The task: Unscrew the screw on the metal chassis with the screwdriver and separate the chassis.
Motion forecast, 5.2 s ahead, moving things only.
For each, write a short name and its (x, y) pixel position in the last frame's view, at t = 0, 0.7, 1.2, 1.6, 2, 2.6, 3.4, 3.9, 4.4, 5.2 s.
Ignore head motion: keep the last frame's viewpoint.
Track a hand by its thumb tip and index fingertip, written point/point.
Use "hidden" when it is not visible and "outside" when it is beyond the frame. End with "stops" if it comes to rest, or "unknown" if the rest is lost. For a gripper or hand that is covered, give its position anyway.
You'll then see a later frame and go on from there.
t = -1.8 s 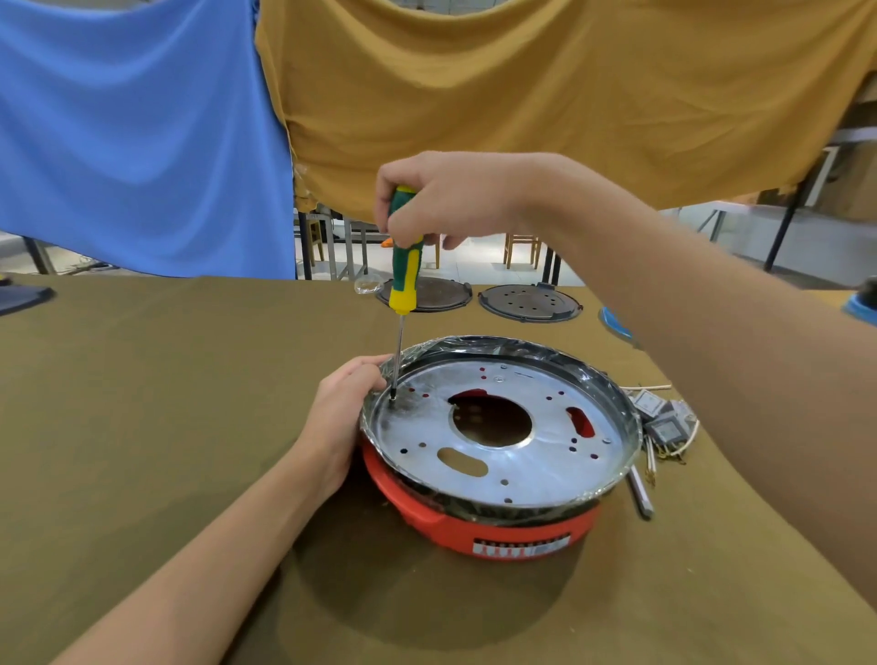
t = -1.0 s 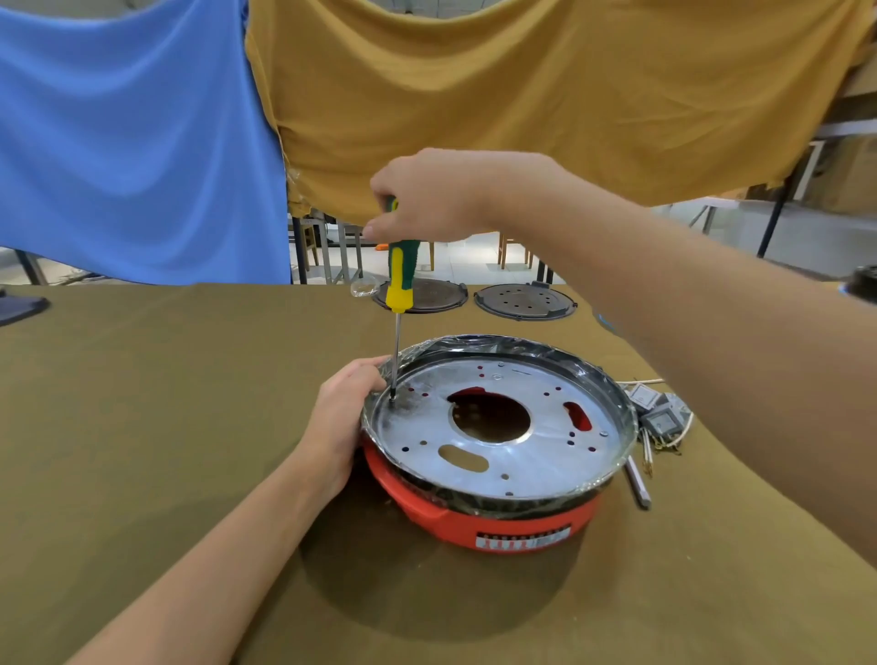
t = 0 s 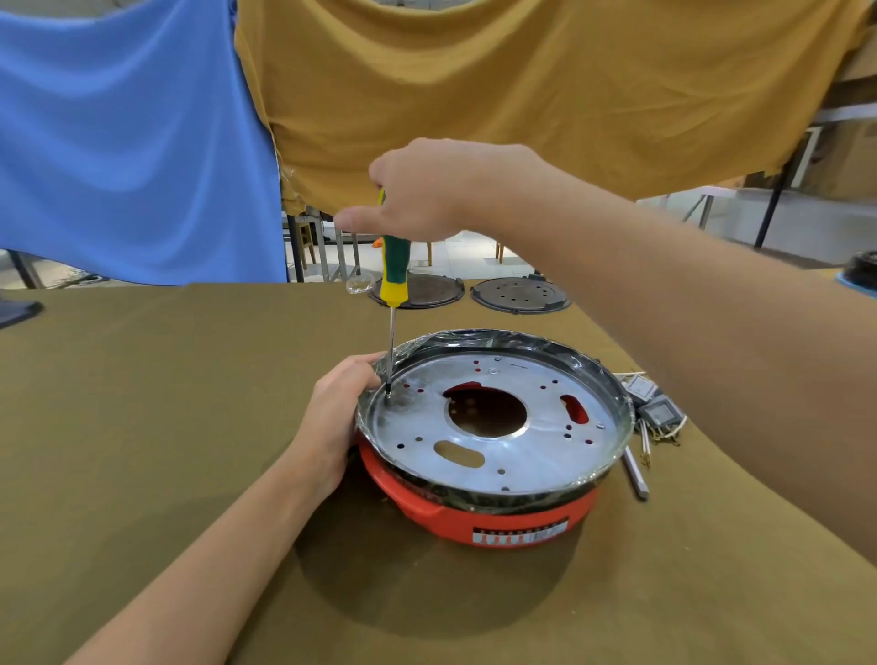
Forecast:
green and yellow screwdriver: (395, 278) (401, 280) (399, 280) (406, 278) (399, 280) (424, 280) (396, 280) (406, 279) stops
left hand: (373, 391)/(399, 364) (373, 391)/(397, 364) (372, 391)/(397, 364) (372, 391)/(399, 364) (373, 392)/(399, 365) (372, 390)/(399, 364) (368, 386)/(395, 376) (372, 382)/(395, 378) (380, 391)/(389, 393) (388, 390)/(391, 390)
right hand: (342, 213)/(403, 206) (368, 212)/(397, 215) (364, 218)/(396, 207) (363, 214)/(405, 212) (379, 232)/(383, 217) (386, 209)/(437, 225) (390, 231)/(366, 209) (394, 217)/(370, 196) (391, 215)/(381, 203) (378, 201)/(391, 188)

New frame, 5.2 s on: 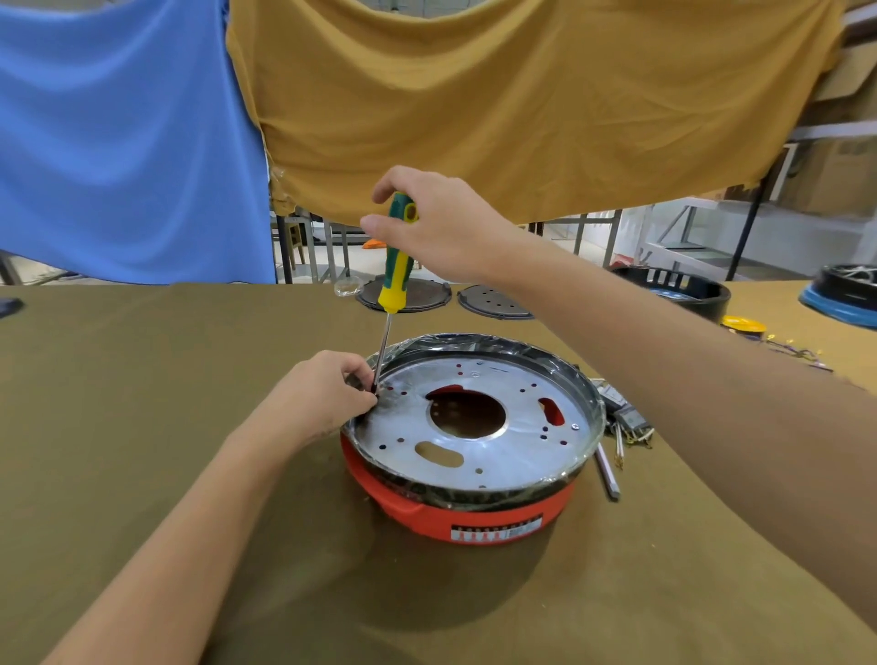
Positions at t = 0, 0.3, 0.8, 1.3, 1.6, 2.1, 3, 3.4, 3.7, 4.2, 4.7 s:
green and yellow screwdriver: (395, 288) (393, 283) (400, 288) (397, 285) (446, 270) (521, 311) (511, 344) (539, 323) (564, 302) (611, 306) (613, 407)
small silver screw: (373, 395) (371, 394) (372, 394) (370, 390) (378, 368) (389, 352) (407, 348) (415, 341) (498, 348) hidden hidden
left hand: (372, 392)/(374, 393) (370, 395)/(371, 395) (368, 394)/(373, 394) (366, 385)/(365, 397) (381, 369)/(377, 371) (378, 353)/(383, 357) (405, 348)/(405, 348) (413, 347)/(412, 347) (493, 344)/(484, 355) (431, 337)/(433, 340) (362, 378)/(389, 368)
right hand: (364, 210)/(377, 197) (383, 221)/(378, 206) (377, 228)/(382, 216) (398, 237)/(389, 194) (460, 210)/(467, 188) (563, 284)/(564, 292) (564, 293)/(561, 322) (538, 341)/(530, 349) (517, 373)/(537, 342) (576, 355)/(584, 345) (615, 439)/(620, 438)

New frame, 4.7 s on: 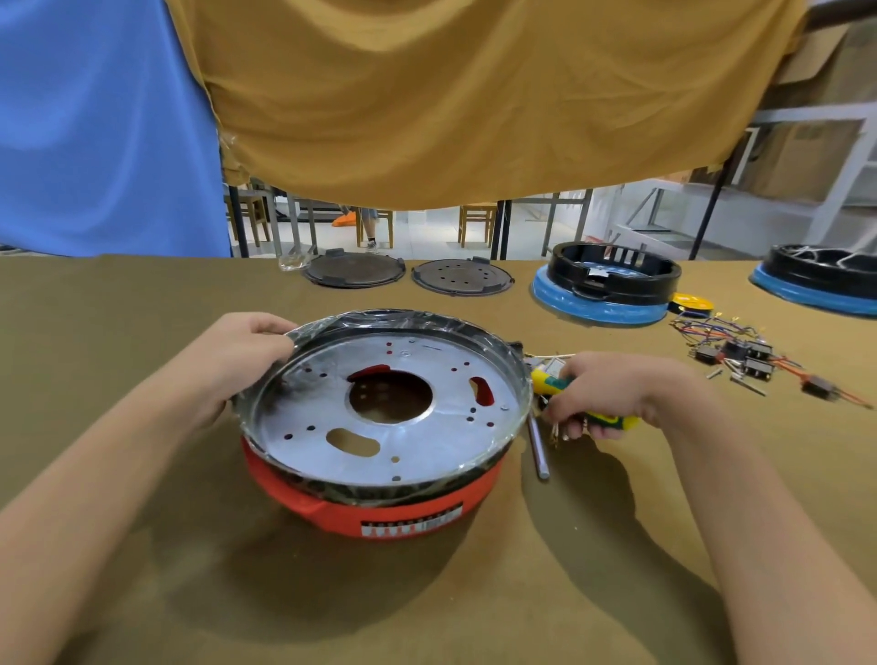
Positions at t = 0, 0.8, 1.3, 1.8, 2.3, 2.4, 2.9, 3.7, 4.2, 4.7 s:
green and yellow screwdriver: (551, 385) (531, 308) (521, 308) (510, 308) (457, 268) (439, 256) (441, 248) (414, 250) (389, 248) (394, 250)
round metal chassis with red base: (386, 413) (372, 383) (381, 421) (383, 439) (382, 455) (380, 458) (386, 465) stops
small silver screw: (503, 406) (503, 406) (503, 406) (503, 406) (503, 406) (503, 406) (503, 406) (384, 362) stops
left hand: (281, 357)/(312, 346) (234, 356)/(241, 357) (298, 338)/(307, 350) (285, 366)/(322, 355) (304, 359)/(324, 373) (294, 354)/(342, 349) (305, 353)/(358, 341) (306, 353)/(358, 342) (307, 358)/(343, 338) (307, 358)/(339, 337)
right hand: (551, 418)/(558, 417) (475, 336)/(508, 339) (485, 363)/(501, 343) (506, 332)/(499, 324) (460, 202)/(480, 212) (442, 182)/(464, 200) (441, 161)/(462, 183) (394, 177)/(411, 175) (368, 192)/(366, 146) (369, 181)/(377, 141)

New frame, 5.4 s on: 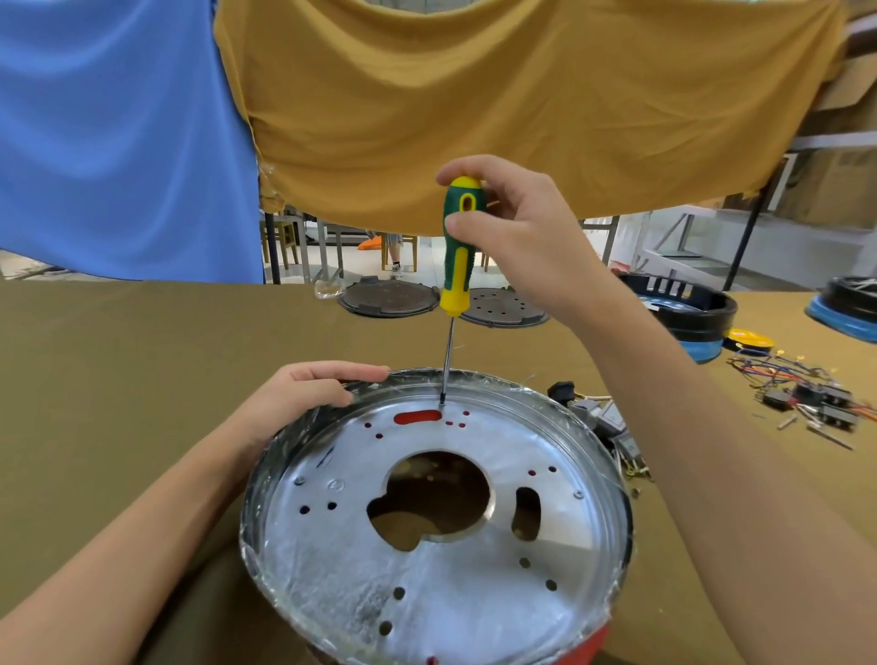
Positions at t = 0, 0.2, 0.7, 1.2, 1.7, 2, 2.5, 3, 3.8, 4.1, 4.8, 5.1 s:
green and yellow screwdriver: (456, 288) (463, 288) (472, 287) (474, 286) (469, 287) (468, 287) (463, 287) (464, 287) (473, 285) stops
right hand: (447, 214)/(437, 184) (431, 218)/(448, 185) (450, 213)/(462, 178) (458, 210)/(473, 176) (464, 199)/(463, 164) (432, 208)/(452, 189) (431, 210)/(458, 174) (428, 219)/(465, 173) (452, 203)/(467, 182) (490, 203)/(476, 179) (462, 201)/(479, 158) (459, 196)/(465, 183)

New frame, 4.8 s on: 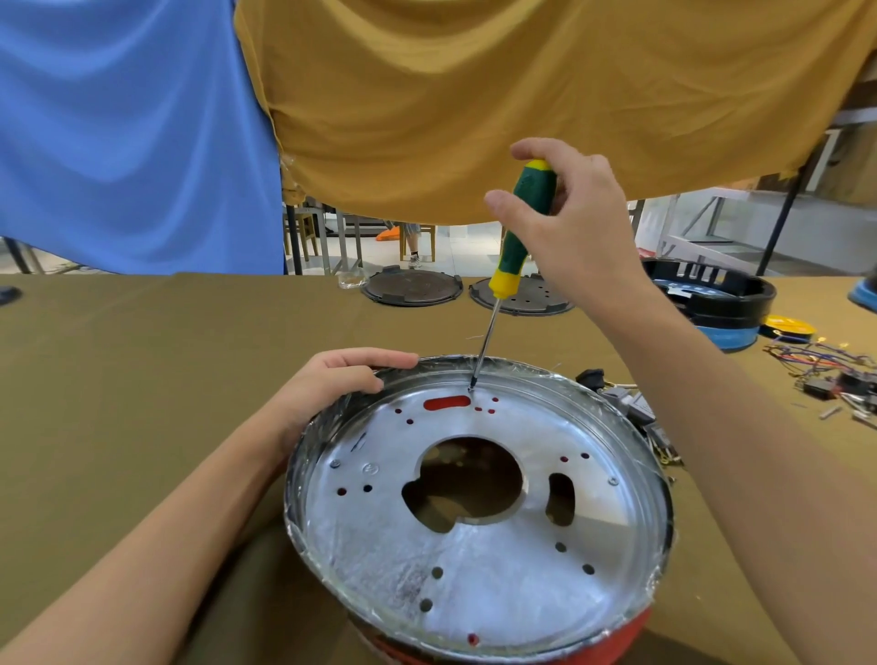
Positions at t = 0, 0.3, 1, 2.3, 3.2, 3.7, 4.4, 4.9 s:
green and yellow screwdriver: (508, 271) (504, 271) (514, 271) (517, 270) (501, 269) (491, 259) (494, 253) (544, 227)
small silver screw: (471, 389) (472, 388) (473, 389) (474, 388) (475, 384) (475, 377) (467, 372) (460, 336)
left hand: (382, 384)/(418, 364) (383, 383)/(420, 364) (382, 383)/(419, 364) (382, 386)/(417, 366) (468, 392)/(469, 387) (472, 381)/(465, 381) (469, 377)/(448, 376) (463, 351)/(451, 358)
right hand: (493, 185)/(510, 141) (490, 180)/(496, 167) (529, 179)/(514, 161) (526, 179)/(525, 147) (505, 182)/(492, 163) (495, 170)/(480, 138) (510, 162)/(503, 119) (596, 149)/(589, 106)

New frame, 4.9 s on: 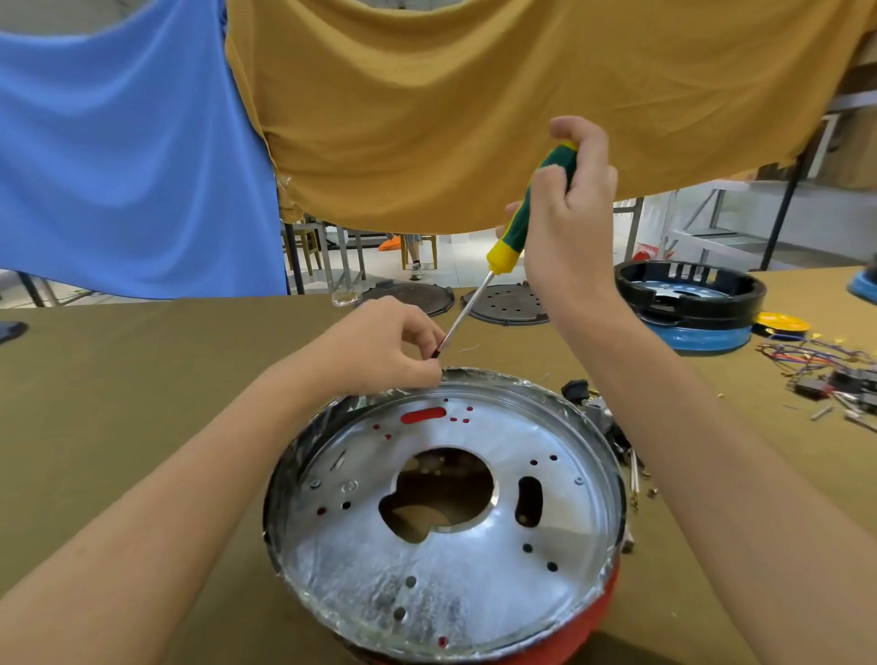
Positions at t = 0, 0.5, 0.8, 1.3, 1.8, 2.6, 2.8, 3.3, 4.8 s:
green and yellow screwdriver: (510, 247) (490, 226) (390, 304) (408, 340) (589, 378) (620, 353) (596, 359) (594, 305) (577, 353)
round metal chassis with red base: (444, 509) (445, 508) (441, 512) (442, 512) (429, 513) (394, 544) (389, 537) (385, 505) (450, 482)
small silver screw: (433, 358) (397, 378) (376, 355) (365, 345) hidden hidden hidden hidden hidden
left hand: (440, 371)/(429, 379) (392, 375)/(396, 390) (365, 356)/(383, 354) (366, 346)/(383, 350) (326, 418)/(380, 381) (361, 404)/(372, 404) (342, 391)/(366, 384) (319, 362)/(340, 352) (342, 426)/(369, 411)
right hand: (553, 170)/(544, 128) (443, 196)/(438, 179) (322, 301)/(337, 288) (362, 341)/(361, 339) (543, 394)/(543, 397) (594, 364)/(569, 336) (572, 370)/(542, 331) (597, 302)/(636, 253) (606, 306)/(647, 299)

